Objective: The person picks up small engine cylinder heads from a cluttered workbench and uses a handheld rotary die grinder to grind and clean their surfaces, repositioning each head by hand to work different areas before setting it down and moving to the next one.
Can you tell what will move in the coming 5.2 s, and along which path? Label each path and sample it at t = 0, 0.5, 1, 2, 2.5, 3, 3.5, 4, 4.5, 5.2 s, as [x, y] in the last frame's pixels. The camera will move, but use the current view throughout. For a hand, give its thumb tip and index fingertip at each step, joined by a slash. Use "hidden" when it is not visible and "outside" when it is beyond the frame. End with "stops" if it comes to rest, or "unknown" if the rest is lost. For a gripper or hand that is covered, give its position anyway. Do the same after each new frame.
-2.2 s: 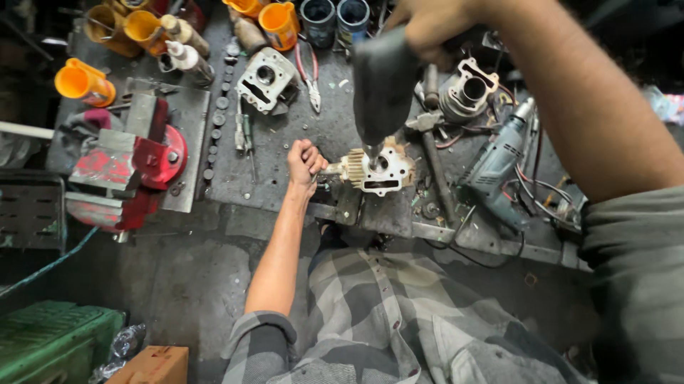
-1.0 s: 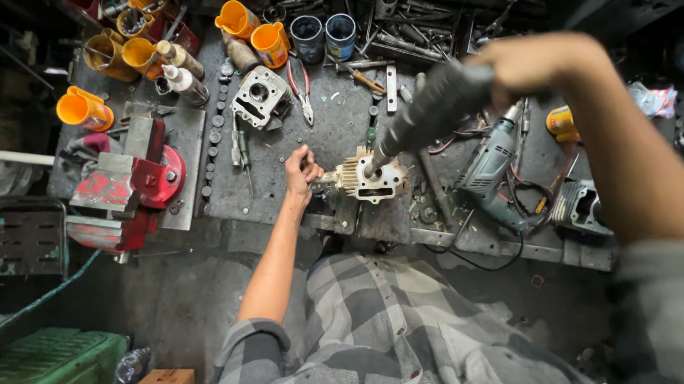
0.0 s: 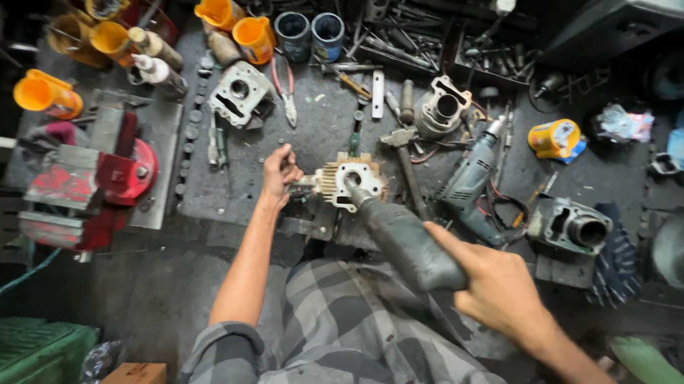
finned cylinder head with intake pipe: [352, 181] [349, 182] [341, 167] [345, 180] stops
gray drill with grinding bit: [408, 243] [390, 113] [405, 194] [408, 250] [435, 192] [345, 120] [367, 253] [430, 196] [320, 135] [420, 232]
left hand: [285, 144]/[289, 160] [286, 139]/[291, 155] [281, 136]/[292, 152] [273, 160]/[281, 173] [275, 145]/[292, 152] [277, 135]/[287, 133] [282, 138]/[290, 136] [281, 125]/[298, 129] [275, 115]/[299, 117] [296, 127]/[304, 128]
right hand: [455, 284]/[427, 217] [448, 106]/[410, 92] [341, 253]/[342, 230] [443, 298]/[434, 237] [476, 237]/[460, 201] [396, 110]/[359, 90] [406, 310]/[373, 234] [473, 217]/[439, 168] [357, 118]/[350, 113] [453, 280]/[441, 225]

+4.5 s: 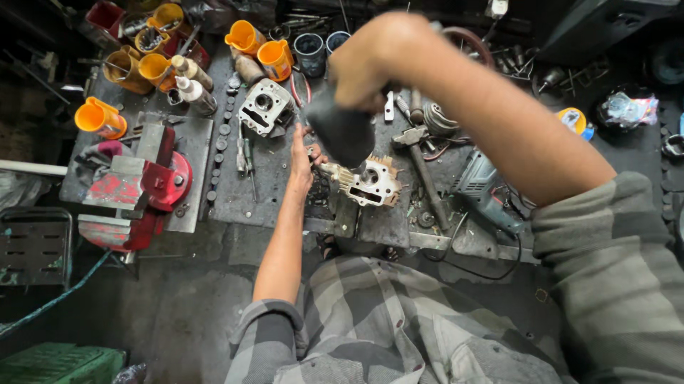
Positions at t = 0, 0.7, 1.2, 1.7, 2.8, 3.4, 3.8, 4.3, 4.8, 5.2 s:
finned cylinder head with intake pipe: [367, 181] [364, 181] [365, 183] [364, 183] hidden [361, 184] [366, 164] [363, 162] stops
gray drill with grinding bit: [341, 126] [439, 220] [393, 103] [385, 234] [399, 135] [463, 242] [466, 258] [458, 205] [395, 200] [409, 245]
left hand: [296, 124]/[316, 126] [314, 135]/[321, 137] [317, 128]/[324, 131] [318, 134]/[322, 134] [315, 133]/[315, 125] [297, 163]/[319, 153] [339, 145]/[347, 131] [347, 147]/[350, 139] [348, 144]/[348, 134] [352, 147]/[349, 136]
right hand: [374, 106]/[366, 106] [475, 263]/[458, 211] [447, 89]/[419, 79] [425, 273]/[379, 217] [352, 212]/[356, 180] [483, 294]/[490, 247] [478, 315]/[488, 282] [487, 250]/[477, 193] [443, 228]/[416, 185] [457, 301]/[427, 228]

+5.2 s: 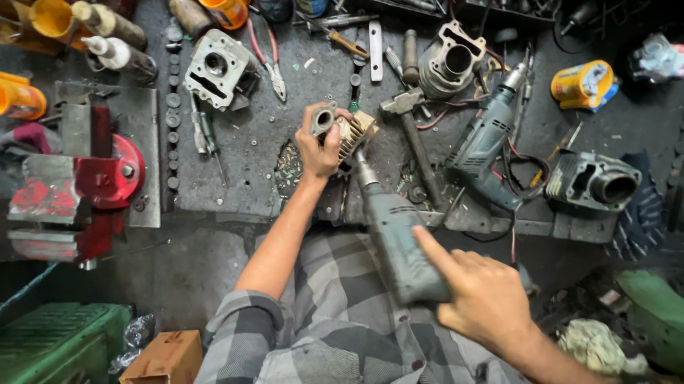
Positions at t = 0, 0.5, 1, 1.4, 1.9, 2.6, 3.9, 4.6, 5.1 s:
finned cylinder head with intake pipe: [349, 137] [345, 133] [348, 137] [347, 131] [348, 131] [348, 128] [342, 125] [340, 121] [344, 117]
gray drill with grinding bit: [401, 243] [454, 193] [437, 152] [393, 236] [455, 171] [382, 220] [430, 108] [393, 225] [446, 180]
left hand: [334, 124]/[329, 107] [324, 120]/[330, 108] [326, 114]/[336, 109] [329, 117]/[337, 109] [328, 114]/[328, 98] [327, 114]/[334, 104] [319, 102]/[329, 96] [320, 100]/[324, 94] [323, 92]/[328, 90]
right hand: [450, 303]/[421, 226] [469, 245]/[467, 215] [485, 187]/[447, 122] [437, 287]/[407, 216] [474, 222]/[480, 192] [426, 260]/[394, 186] [509, 122]/[448, 81] [433, 275]/[417, 205] [465, 226]/[462, 177]

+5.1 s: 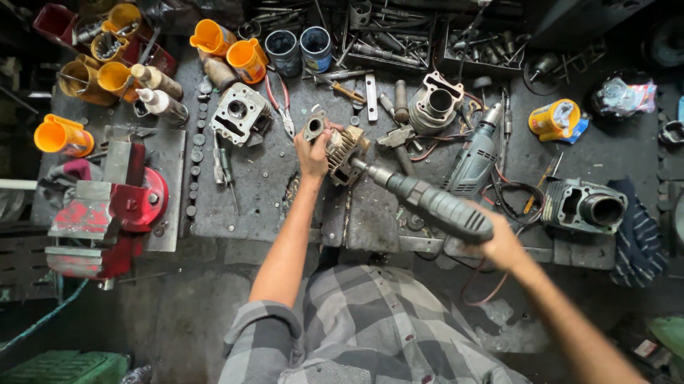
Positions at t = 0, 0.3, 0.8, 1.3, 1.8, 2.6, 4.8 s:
finned cylinder head with intake pipe: [344, 153] [345, 151] [345, 151] [345, 148] [348, 185] [352, 189] [328, 148]
gray drill with grinding bit: [440, 208] [449, 141] [365, 221] [405, 236] [489, 249] [345, 165] hidden
left hand: [326, 131]/[330, 130] [327, 129]/[335, 126] [328, 129]/[336, 127] [326, 122]/[334, 124] [286, 183]/[288, 172] [276, 156]/[293, 164] [319, 170]/[305, 137]
right hand: [462, 251]/[455, 204] [501, 167]/[484, 145] [404, 253]/[376, 189] [428, 283]/[431, 230] [503, 311]/[502, 284] [393, 150]/[346, 142] unknown

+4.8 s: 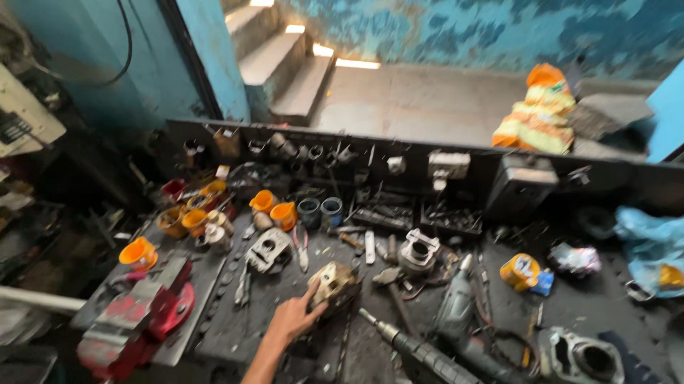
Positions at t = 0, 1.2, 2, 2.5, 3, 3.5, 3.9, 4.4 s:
gray drill with grinding bit: hidden [410, 351] outside [423, 319] [363, 381] [429, 321] [394, 361] outside

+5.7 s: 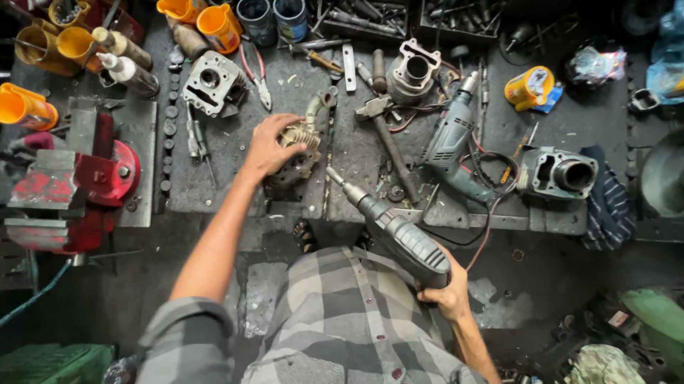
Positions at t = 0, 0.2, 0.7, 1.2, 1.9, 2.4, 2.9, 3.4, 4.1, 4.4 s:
finned cylinder head with intake pipe: [297, 151] [293, 159] [300, 157] [299, 153] [301, 154] [298, 153] [298, 156] [295, 154] [322, 154] [321, 154]
gray drill with grinding bit: [406, 241] [393, 225] [380, 176] [342, 223] [375, 225] [374, 225] [368, 225] [368, 230] [386, 227] [399, 231]
left hand: [307, 150]/[304, 118] [295, 142]/[295, 119] [295, 132]/[298, 123] [296, 133]/[298, 125] [295, 129]/[298, 122] [293, 128]/[295, 123] [292, 128]/[294, 123] [290, 127]/[292, 122] [332, 141]/[338, 136] [332, 143]/[338, 137]
right hand: [426, 293]/[423, 243] [417, 273]/[410, 222] [415, 208]/[383, 155] [386, 263]/[355, 190] [399, 272]/[390, 216] [396, 271]/[389, 222] [388, 262]/[383, 215] [390, 267]/[390, 219] [410, 269]/[404, 222] [416, 271]/[408, 225]

